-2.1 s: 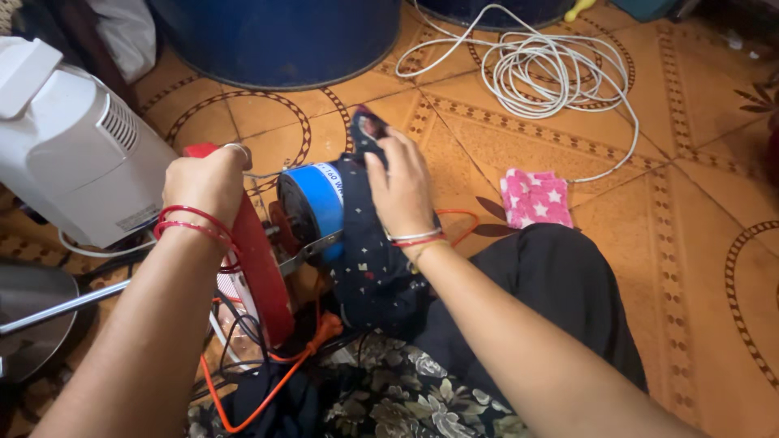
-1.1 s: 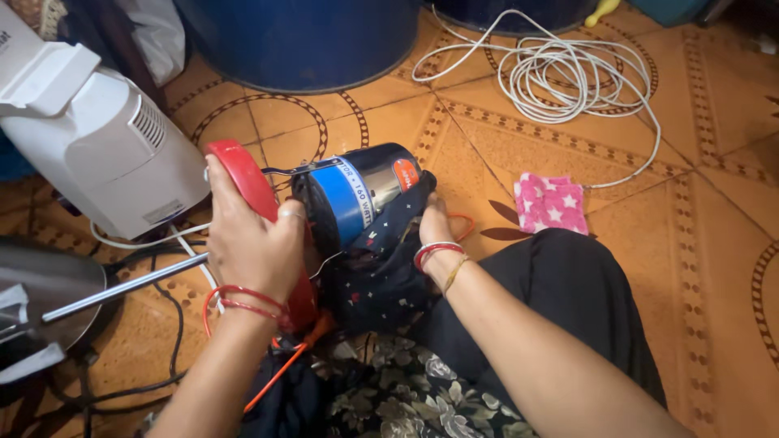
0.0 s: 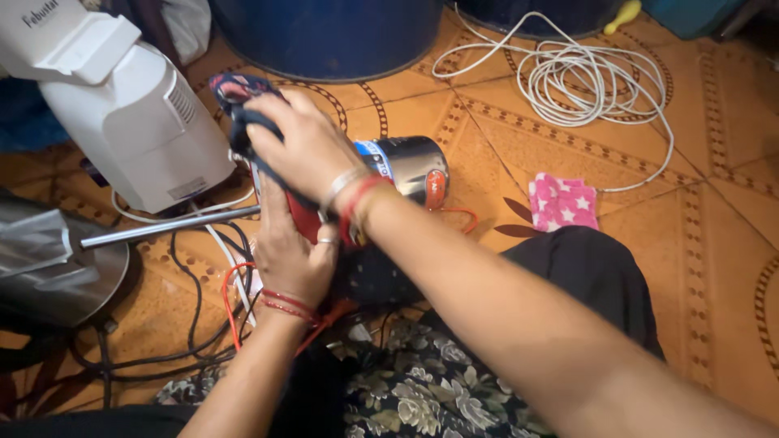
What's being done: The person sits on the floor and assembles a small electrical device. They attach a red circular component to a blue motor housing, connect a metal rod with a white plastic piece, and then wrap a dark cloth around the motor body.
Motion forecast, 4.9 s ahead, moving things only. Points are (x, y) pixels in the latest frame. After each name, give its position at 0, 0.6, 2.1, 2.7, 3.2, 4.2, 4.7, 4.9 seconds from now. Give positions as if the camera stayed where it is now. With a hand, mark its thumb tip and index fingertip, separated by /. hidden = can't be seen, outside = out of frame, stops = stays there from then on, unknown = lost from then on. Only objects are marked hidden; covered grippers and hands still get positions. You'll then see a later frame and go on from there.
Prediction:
electric churner with blue motor, red lid and metal rod: (307, 213) (290, 205) (305, 202) (273, 217) (271, 216) (294, 212) (287, 198) (287, 206)
dark navy patterned cloth: (347, 249) (329, 268) (279, 330) (284, 333) (282, 337) (292, 327) (299, 320) (304, 332)
left hand: (328, 223)/(269, 164) (313, 199)/(278, 162) (244, 205)/(243, 193) (246, 204)/(244, 198) (237, 199)/(230, 197) (257, 214)/(250, 190) (255, 199)/(251, 182) (262, 247)/(262, 199)
right hand: (257, 132)/(253, 109) (268, 181)/(259, 146) (255, 139)/(246, 108) (242, 134)/(233, 116) (252, 149)/(236, 132) (260, 132)/(244, 105) stops

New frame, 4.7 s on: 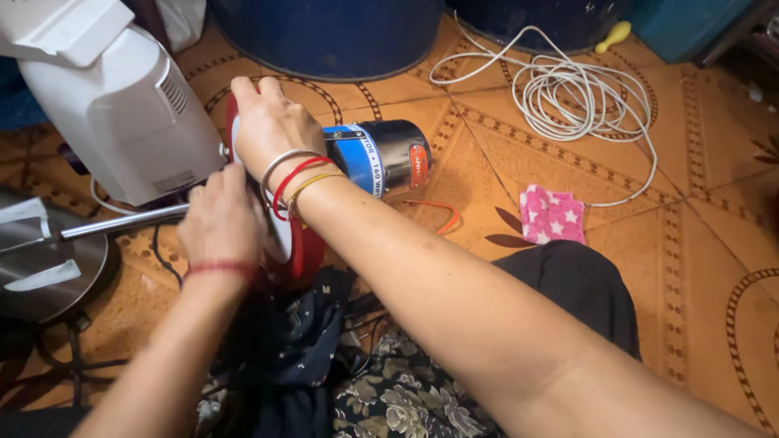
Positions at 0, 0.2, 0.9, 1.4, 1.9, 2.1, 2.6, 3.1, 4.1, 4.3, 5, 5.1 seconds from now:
dark navy patterned cloth: (286, 322) (291, 337) (289, 325) (300, 328) (297, 328) (301, 326) (298, 326) (298, 322) (256, 297) (266, 298) (301, 315) (297, 316)
left hand: (246, 194)/(242, 175) (251, 246)/(254, 195) (264, 256)/(244, 219) (295, 270)/(270, 206) (270, 274)/(255, 237) (270, 265)/(261, 227) (267, 276)/(264, 242) (261, 269)/(263, 242) (233, 143)/(236, 129) (236, 162)/(234, 149) (262, 273)/(263, 234) (255, 263)/(256, 230)
right hand: (250, 117)/(241, 91) (251, 121)/(241, 96) (254, 120)/(237, 90) (243, 114)/(237, 86) (243, 112)/(237, 90) (242, 108)/(237, 86) (247, 108)/(240, 93) (243, 106)/(238, 88) (223, 81)/(239, 97) (224, 73)/(244, 95) (220, 75)/(238, 96) (218, 79)/(236, 96)

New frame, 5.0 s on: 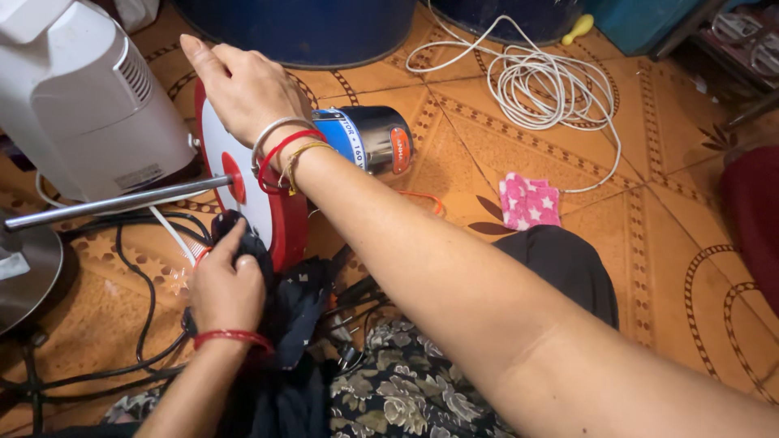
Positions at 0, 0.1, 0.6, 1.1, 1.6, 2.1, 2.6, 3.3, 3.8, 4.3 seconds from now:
electric churner with blue motor, red lid and metal rod: (258, 185) (255, 184) (252, 182) (256, 167) (268, 172) (263, 167) (275, 175) (266, 172) (280, 150) (298, 148)
dark navy patterned cloth: (286, 304) (280, 306) (268, 315) (285, 293) (251, 287) (232, 266) (248, 278) (224, 262) (256, 226) (383, 183)
left hand: (243, 262)/(241, 220) (234, 252)/(232, 216) (226, 240)/(223, 202) (262, 213)/(260, 159) (227, 136)/(226, 75) (202, 121)/(202, 87) (232, 124)/(244, 59) (215, 106)/(228, 63) (226, 139)/(229, 101) (291, 78)/(281, 28)
right hand: (189, 40)/(208, 68) (187, 45)/(206, 67) (200, 69)/(205, 56) (205, 67)/(208, 55) (227, 58)/(220, 59) (234, 61)/(224, 59) (251, 55)/(261, 44) (255, 62)/(256, 55) (286, 22)/(250, 34) (421, 76)/(425, 29)

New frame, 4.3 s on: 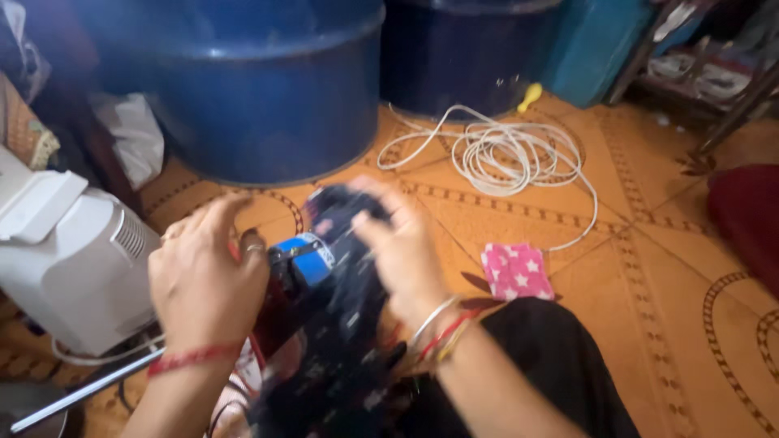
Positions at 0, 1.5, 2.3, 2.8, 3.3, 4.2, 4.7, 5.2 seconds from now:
electric churner with blue motor, red lid and metal rod: (265, 298) (263, 306) (281, 311) (269, 311) (278, 317) (273, 329) (272, 318) (279, 327)
dark navy patterned cloth: (341, 316) (360, 337) (379, 337) (357, 345) (365, 343) (361, 363) (376, 337) (367, 340)
left hand: (250, 244)/(240, 206) (260, 266)/(204, 247) (275, 265)/(209, 233) (296, 325)/(233, 272) (274, 238)/(246, 232) (269, 235)/(242, 237) (266, 242)/(239, 239) (263, 253)/(244, 253)
right hand: (355, 220)/(352, 182) (297, 232)/(304, 242) (326, 234)/(331, 243) (288, 245)/(298, 243) (305, 249)/(316, 244) (322, 285)/(320, 264) (298, 236)/(308, 238) (363, 259)/(368, 239)

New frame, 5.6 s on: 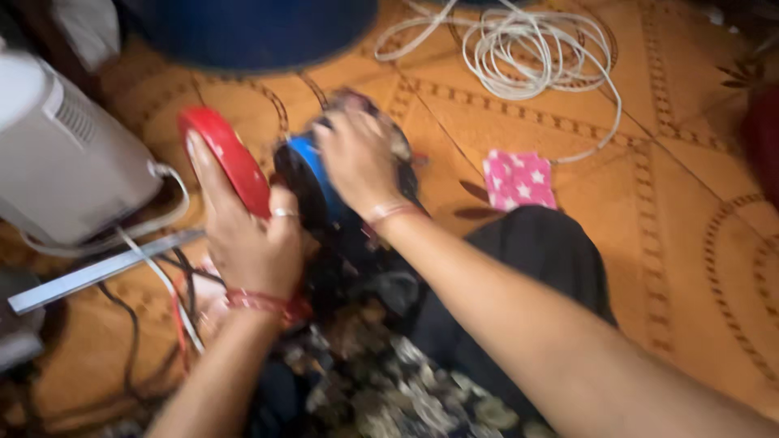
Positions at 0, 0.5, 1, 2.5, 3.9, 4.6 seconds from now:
electric churner with blue motor, red lid and metal rod: (253, 201) (261, 237) (184, 176) (239, 201) (228, 188) (228, 196)
dark navy patterned cloth: (359, 249) (365, 279) (282, 311) (126, 407) (163, 354) (175, 363)
left hand: (278, 189)/(194, 140) (254, 172)/(175, 128) (172, 206)/(209, 173) outside outside outside
right hand: (321, 125)/(326, 120) (313, 250)/(295, 230) (228, 212)/(214, 195) (129, 254)/(139, 247) (94, 225)/(132, 228) (93, 236)/(136, 241)

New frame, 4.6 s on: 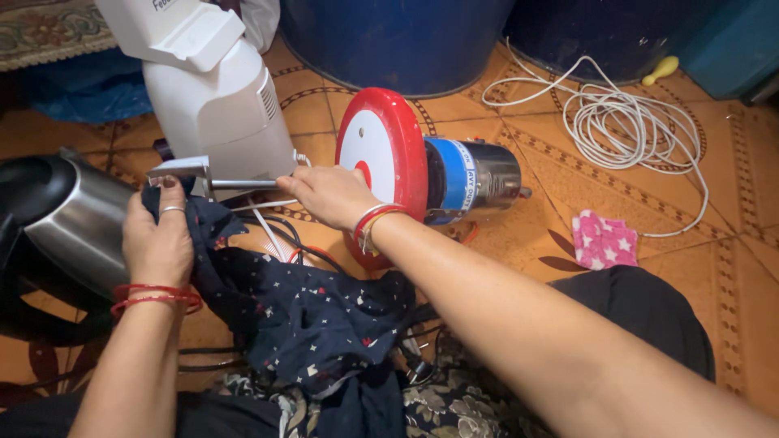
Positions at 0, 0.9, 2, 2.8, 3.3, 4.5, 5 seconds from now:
dark navy patterned cloth: (298, 310) (289, 309) (296, 312) (297, 313) (311, 322) stops
left hand: (172, 185)/(170, 197) (134, 201)/(168, 206) (196, 216)/(165, 170) (156, 201)/(129, 187) (199, 228)/(214, 223) (200, 238)/(212, 221) (149, 213)/(187, 216)
right hand: (282, 181)/(299, 195) (287, 174)/(297, 175) (285, 166)/(292, 175) (282, 176)/(291, 185) (279, 175)/(287, 183) (277, 181)/(289, 191) (279, 183)/(287, 191)

